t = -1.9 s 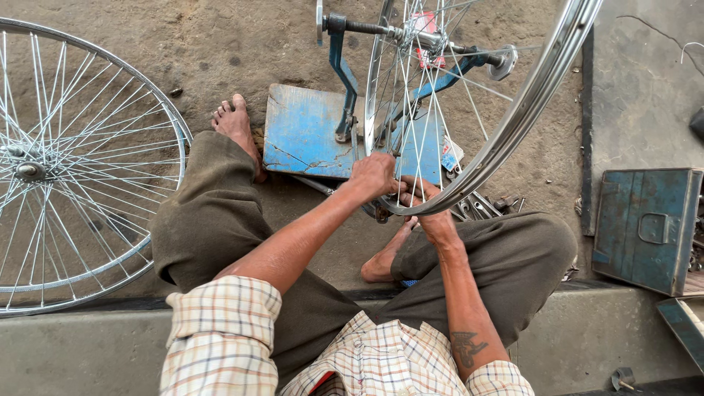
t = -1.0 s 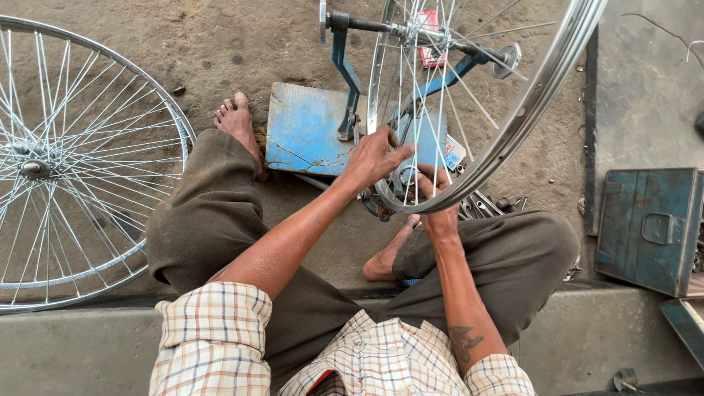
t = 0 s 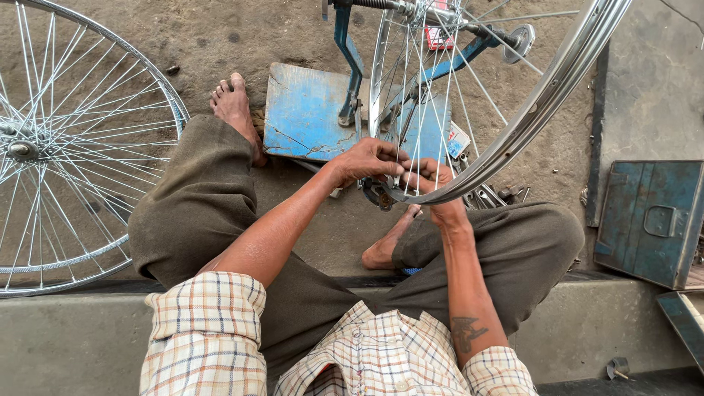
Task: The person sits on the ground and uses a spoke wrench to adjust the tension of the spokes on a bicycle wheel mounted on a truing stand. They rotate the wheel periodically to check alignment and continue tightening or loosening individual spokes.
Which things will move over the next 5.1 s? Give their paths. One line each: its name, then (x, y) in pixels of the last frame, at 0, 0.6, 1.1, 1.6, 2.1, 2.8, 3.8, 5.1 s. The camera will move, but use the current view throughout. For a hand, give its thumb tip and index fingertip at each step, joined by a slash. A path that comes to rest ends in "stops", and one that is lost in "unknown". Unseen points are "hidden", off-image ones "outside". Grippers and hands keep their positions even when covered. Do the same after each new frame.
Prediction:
left hand: (400, 171)/(404, 158) (410, 166)/(390, 166) (406, 154)/(406, 136) (402, 157)/(410, 153) (407, 179)/(402, 171) (414, 173)/(394, 165) (402, 149)/(402, 148) (409, 168)/(386, 171)

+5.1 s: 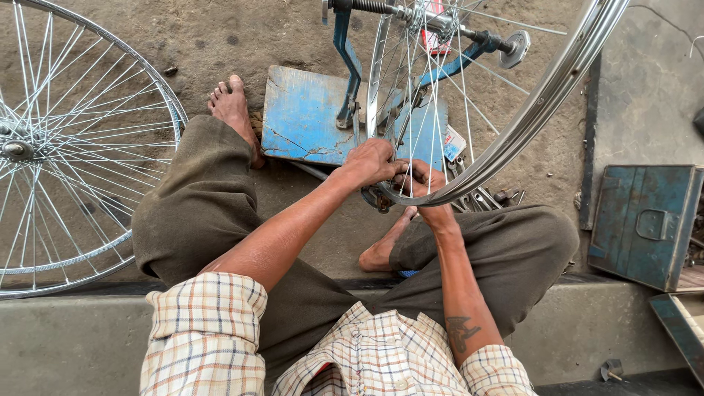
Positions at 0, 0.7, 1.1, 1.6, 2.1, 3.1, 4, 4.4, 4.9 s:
small round metal spoke wrench: hidden (410, 169) (395, 172) (399, 181) (399, 182) hidden (396, 183) (396, 182) (410, 173)
left hand: (405, 169)/(383, 172) (414, 148)/(402, 129) (411, 144)/(401, 134) (409, 171)/(407, 169) (407, 178)/(397, 174) (402, 173)/(390, 174) (407, 176)/(397, 166) (408, 171)/(395, 164) (394, 138)/(388, 134)
right hand: (398, 178)/(396, 164) (413, 161)/(412, 153) (399, 171)/(398, 160) (414, 175)/(412, 165) (413, 182)/(411, 167) (399, 174)/(400, 171) (404, 183)/(406, 168) (399, 176)/(402, 166) (418, 169)/(423, 161)

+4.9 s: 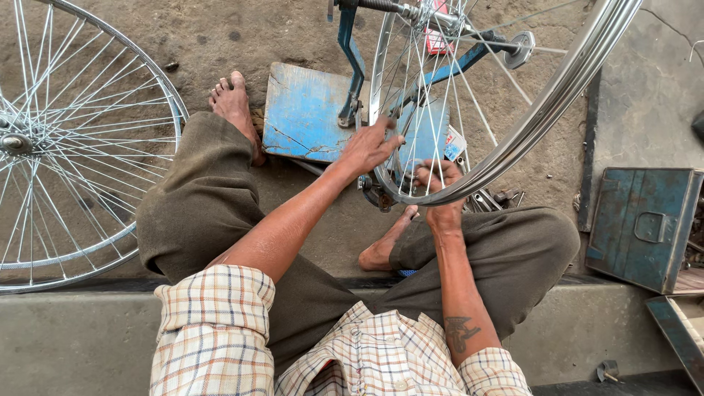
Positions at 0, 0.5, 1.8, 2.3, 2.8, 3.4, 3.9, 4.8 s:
small round metal spoke wrench: (415, 173) (398, 172) (419, 181) (415, 180) (409, 181) (418, 168) (403, 182) (416, 183)
left hand: (399, 138)/(393, 134) (402, 155)/(394, 162) (419, 178)/(430, 170) (415, 181)/(418, 166) (413, 151)/(407, 155) (413, 138)/(410, 146) (406, 169)/(403, 168) (416, 180)/(421, 172)
right hand: (423, 169)/(428, 161) (404, 173)/(404, 166) (431, 186)/(428, 155) (421, 186)/(419, 157) (422, 185)/(420, 158) (428, 170)/(433, 158) (410, 181)/(411, 173) (423, 178)/(412, 160)

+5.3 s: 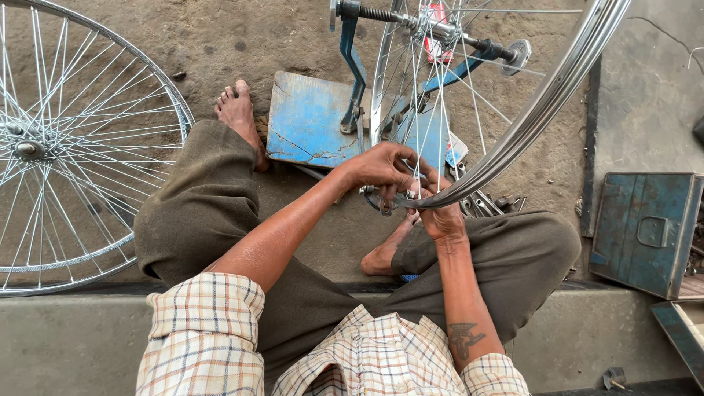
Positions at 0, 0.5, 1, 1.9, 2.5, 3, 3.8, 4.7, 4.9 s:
small round metal spoke wrench: (414, 189) (420, 182) (399, 176) (396, 184) (409, 188) (422, 186) (407, 187) (402, 180) (402, 181)
left hand: (414, 183)/(419, 172) (405, 151)/(405, 149) (405, 155)/(405, 151) (404, 176)/(395, 166) (415, 178)/(412, 170) (420, 183)/(430, 172) (412, 185)/(405, 165) (414, 157)/(411, 157) (414, 158)/(410, 159)
right hand: (420, 187)/(414, 161) (423, 182)/(420, 171) (404, 175)/(405, 167) (402, 185)/(404, 167) (425, 181)/(423, 162) (447, 175)/(446, 162) (409, 184)/(405, 160) (413, 185)/(405, 165) (412, 184)/(404, 167)

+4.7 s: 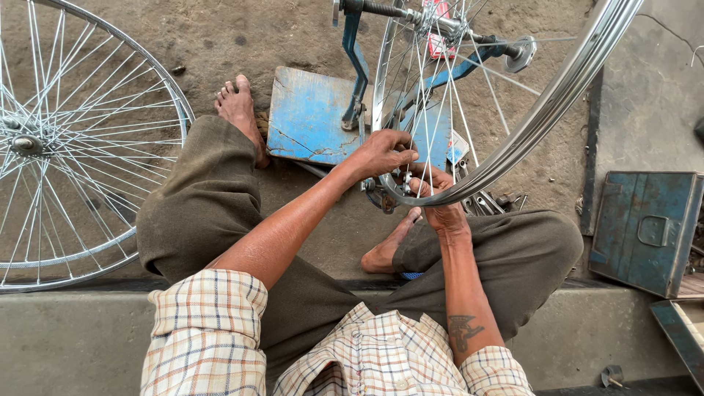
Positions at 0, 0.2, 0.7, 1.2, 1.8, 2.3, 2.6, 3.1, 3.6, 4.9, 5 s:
small round metal spoke wrench: (404, 178) (403, 179) (403, 180) (411, 177) (401, 180) (399, 184) (400, 186) (403, 186) (415, 190) (421, 179) (410, 177)
left hand: (416, 155)/(413, 156) (416, 157)/(412, 157) (414, 157)/(411, 156) (416, 155)/(413, 136) (405, 163)/(405, 167) (404, 175)/(405, 172) (406, 176)/(399, 168) (412, 177)/(404, 169) (417, 182)/(428, 171) (401, 154)/(397, 143) (401, 152)/(398, 147)
right hand: (415, 183)/(407, 164) (414, 182)/(406, 166) (411, 183)/(409, 167) (416, 170)/(416, 160) (406, 176)/(406, 169) (409, 181)/(409, 171) (409, 182)/(409, 169) (412, 184)/(411, 165) (431, 190)/(424, 158) (425, 185)/(421, 169) (417, 177)/(415, 162)

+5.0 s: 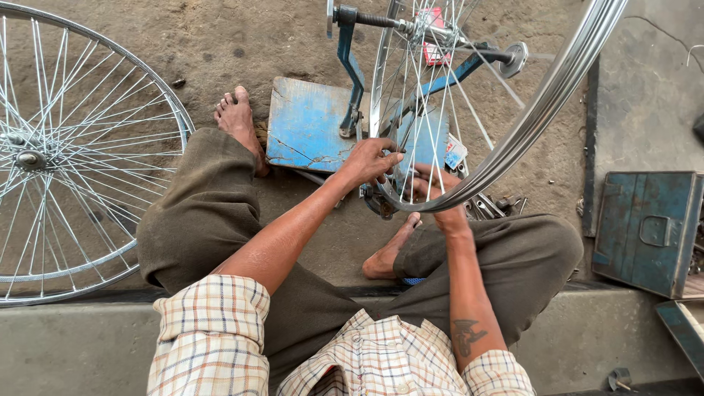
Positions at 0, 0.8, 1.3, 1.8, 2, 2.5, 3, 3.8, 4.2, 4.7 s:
small round metal spoke wrench: (408, 181) (395, 185) (401, 190) (404, 190) (406, 190) (403, 181) (399, 191) (422, 188) (437, 186) (425, 190)
left hand: (399, 157)/(396, 152) (395, 173)/(397, 170) (402, 181)/(396, 173) (409, 173)/(393, 174) (404, 151)/(397, 157) (409, 141)/(407, 147) (400, 181)/(399, 175) (420, 186)/(416, 178) (431, 187)/(449, 171) (423, 198)/(430, 181)
right hand: (414, 181)/(413, 166) (400, 184)/(401, 179) (404, 193)/(404, 178) (403, 187)/(403, 174) (412, 193)/(414, 183) (411, 180)/(413, 172) (407, 187)/(409, 177) (421, 194)/(419, 179) (457, 192)/(453, 174) (443, 192)/(438, 178)

